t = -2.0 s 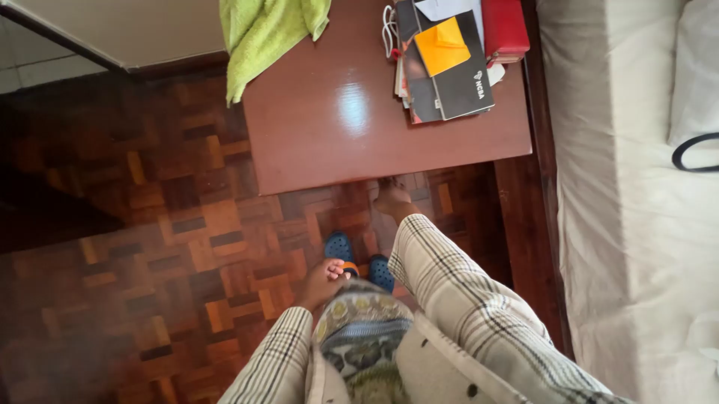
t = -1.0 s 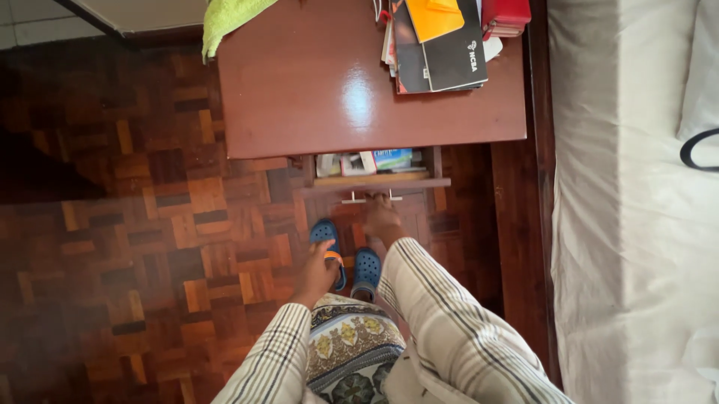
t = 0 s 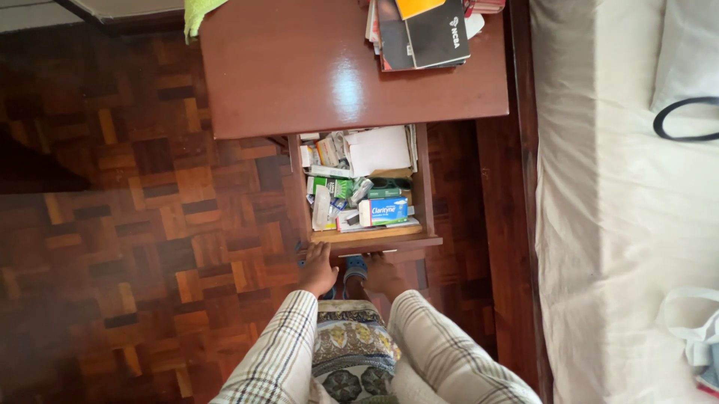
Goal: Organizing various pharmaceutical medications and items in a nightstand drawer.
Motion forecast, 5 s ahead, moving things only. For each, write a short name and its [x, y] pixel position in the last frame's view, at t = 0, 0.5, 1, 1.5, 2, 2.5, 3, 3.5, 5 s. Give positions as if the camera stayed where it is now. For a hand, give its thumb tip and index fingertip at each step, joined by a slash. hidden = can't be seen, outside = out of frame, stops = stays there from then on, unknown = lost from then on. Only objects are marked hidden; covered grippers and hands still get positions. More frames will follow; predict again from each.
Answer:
blue Clarityne box: [384, 211] [381, 214] [372, 216] [320, 217] [334, 227] [330, 252] [335, 221] [267, 217] [310, 233]
left hand: [337, 268]/[326, 243] [336, 261]/[328, 242] [345, 257]/[333, 238] [337, 239]/[331, 222] [347, 248]/[346, 234] [327, 250]/[341, 226] [347, 244]/[345, 217] [286, 228]/[295, 211] [311, 243]/[304, 216]
right hand: [360, 282]/[363, 250] [390, 220]/[387, 195] [383, 226]/[379, 213] [337, 242]/[337, 221] [352, 232]/[349, 215] [351, 248]/[342, 233] [368, 212]/[353, 198] [325, 217]/[317, 199] [369, 229]/[335, 224]

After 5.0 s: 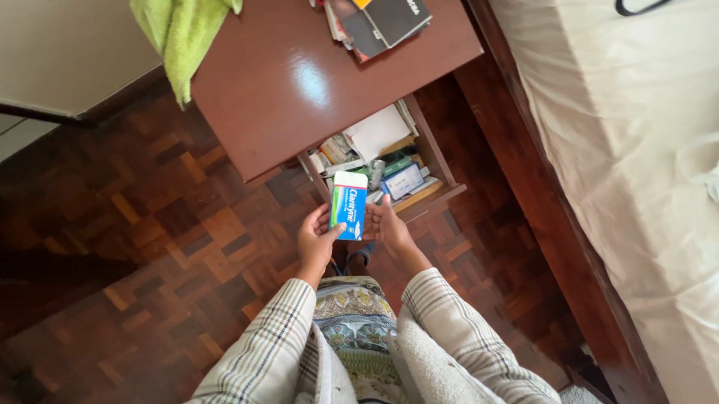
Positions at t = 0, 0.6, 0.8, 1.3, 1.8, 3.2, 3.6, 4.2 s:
blue Clarityne box: [349, 208] [292, 175] stops
white and blue medicine box with open flap: [403, 181] [403, 181] [403, 181] [419, 166] [408, 162] [332, 194] [318, 203] [294, 199]
small silver pill strip: hidden hidden hidden hidden hidden [360, 214] [381, 212] [286, 197]
left hand: [345, 225]/[329, 204] [304, 242]/[280, 248] [304, 245]/[285, 248] [324, 237]/[309, 236] [341, 220]/[330, 219] [324, 192]/[341, 203] [304, 191]/[318, 200] [294, 197]/[307, 174]
right hand: [391, 194]/[359, 202] [382, 217]/[379, 208] [389, 213]/[391, 205] [388, 214]/[391, 189] [404, 197]/[418, 183] [371, 223]/[367, 213] [388, 216]/[388, 205] [352, 207]/[334, 216]

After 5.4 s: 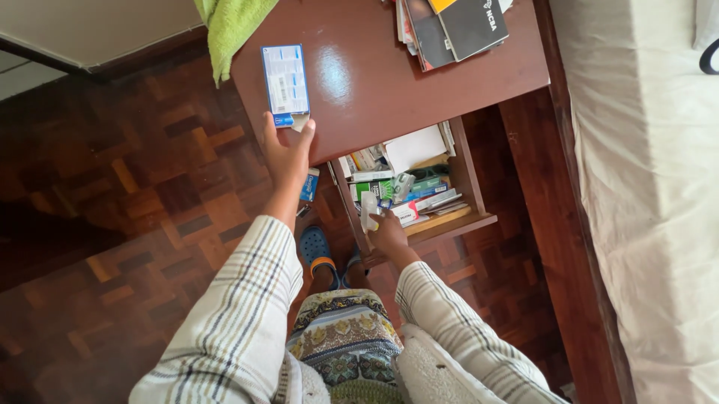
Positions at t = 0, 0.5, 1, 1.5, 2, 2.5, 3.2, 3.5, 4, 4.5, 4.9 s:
long white sachet: [370, 210] [378, 212] [367, 200] [338, 40] stops
large foil blister pack: [403, 186] [403, 186] [403, 186] [412, 189] [417, 188] [382, 213] [370, 128] [370, 83] [379, 76] stops
green Lung Tonic box: [373, 190] [373, 190] [373, 190] [373, 190] [373, 190] [373, 190] [373, 190] [373, 190] [378, 181] [395, 206] [370, 216]
left hand: [312, 124]/[266, 113] [337, 226]/[325, 212] [376, 228]/[356, 192] [363, 137]/[309, 109] [369, 228]/[358, 208] [371, 190]/[386, 192] [358, 146]/[356, 112] [364, 101]/[342, 60] [347, 176]/[350, 163] [376, 232]/[363, 192] [362, 233]/[352, 209]
right hand: [368, 230]/[371, 213] [381, 218]/[383, 212] [382, 199]/[383, 195] [389, 218]/[401, 201] [407, 204]/[424, 198] [372, 269]/[386, 245] [383, 227]/[390, 188] [376, 220]/[384, 186] [378, 191]/[401, 177] [405, 215]/[422, 190] [390, 190]/[395, 176]

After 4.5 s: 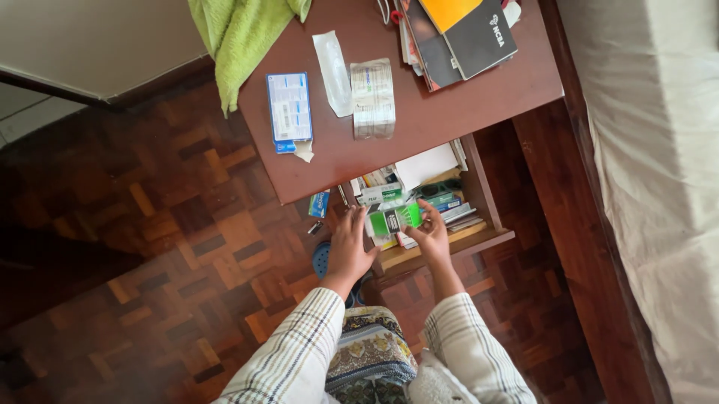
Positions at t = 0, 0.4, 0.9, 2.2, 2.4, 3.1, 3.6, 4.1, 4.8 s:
green Lung Tonic box: [394, 219] [369, 230] [331, 201] [311, 129] stops
green and white Flu-Gone box: [381, 194] [381, 194] [377, 202] [408, 178] [421, 138] [405, 106] stops
left hand: [377, 245]/[362, 206] [363, 247]/[352, 223] [342, 222]/[318, 205] [370, 224]/[332, 194] [342, 216]/[310, 190] [344, 206]/[295, 179] [340, 180]/[268, 146] [317, 288]/[272, 257] [443, 185]/[429, 162]
right hand: [405, 227]/[421, 202] [389, 203]/[394, 189] [390, 209]/[385, 201] [407, 196]/[422, 185] [424, 151]/[438, 139] [408, 217]/[429, 194] [368, 279]/[377, 250] [341, 299]/[342, 282] [462, 198]/[462, 181]

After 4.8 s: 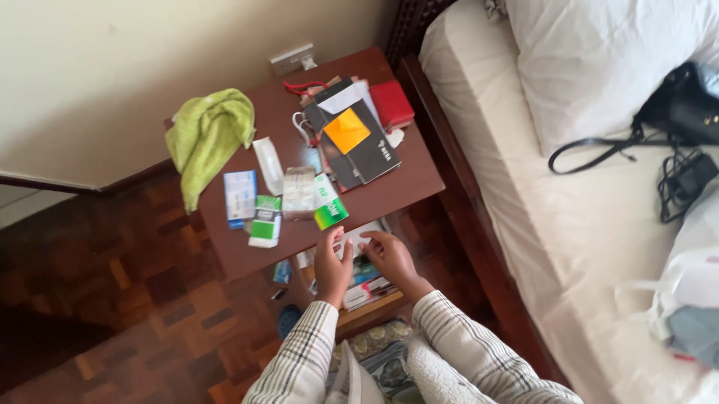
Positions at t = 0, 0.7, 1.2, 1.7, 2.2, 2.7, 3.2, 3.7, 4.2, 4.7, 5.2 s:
red wallet: [391, 104] [389, 93] [391, 95] [351, 125] [344, 129] [344, 129] [343, 129] [357, 141] [388, 172] [403, 210] [458, 244]
small white round container: [395, 137] [395, 137] [395, 137] [395, 137] [388, 131] [358, 93] [349, 93] [366, 107] [405, 141] [423, 180] [491, 217]
stack of black paper bags and envelopes: [349, 134] [349, 134] [349, 134] [349, 134] [349, 134] [349, 134] [343, 128] [357, 143] [388, 176] [400, 212] [447, 241]
left hand: [350, 240]/[341, 227] [367, 223]/[356, 212] [362, 220]/[350, 210] [362, 215]/[351, 204] [350, 198]/[338, 189] [344, 165]/[318, 157] [339, 118]/[307, 136] [354, 123]/[328, 140] [392, 152]/[347, 161] [412, 192]/[372, 194] [476, 228]/[439, 208]
right hand: [361, 247]/[362, 236] [389, 106]/[415, 94] [397, 99]/[404, 107] [364, 130]/[370, 131] [391, 142]/[383, 125] [354, 101]/[359, 83] [360, 97]/[381, 91] [363, 126]/[385, 125] [398, 158]/[414, 157] [416, 202]/[428, 193] [474, 239]/[486, 226]

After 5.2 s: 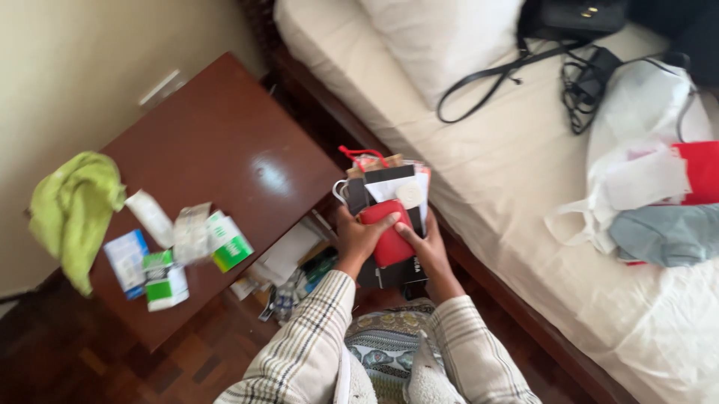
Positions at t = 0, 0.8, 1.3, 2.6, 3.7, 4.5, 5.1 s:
red wallet: [388, 232] [554, 134] [556, 125] stops
small white round container: [409, 195] [607, 98] [607, 87] hidden hidden hidden hidden
stack of black paper bags and envelopes: [386, 227] [547, 137] [554, 137] stops
dark green sunglasses: [321, 261] [321, 261] [321, 261] [321, 261] [340, 247] [319, 231] [285, 188]
left hand: [394, 214]/[358, 202] [591, 109]/[535, 106] [555, 123]/[515, 115] [333, 327]/[331, 327] [336, 305]/[330, 299] stops
right hand: [399, 225]/[414, 203] [593, 115]/[586, 116] [586, 127]/[606, 125] [355, 307]/[364, 295] [356, 256]/[344, 242] [325, 236]/[323, 220] [302, 207]/[302, 196]

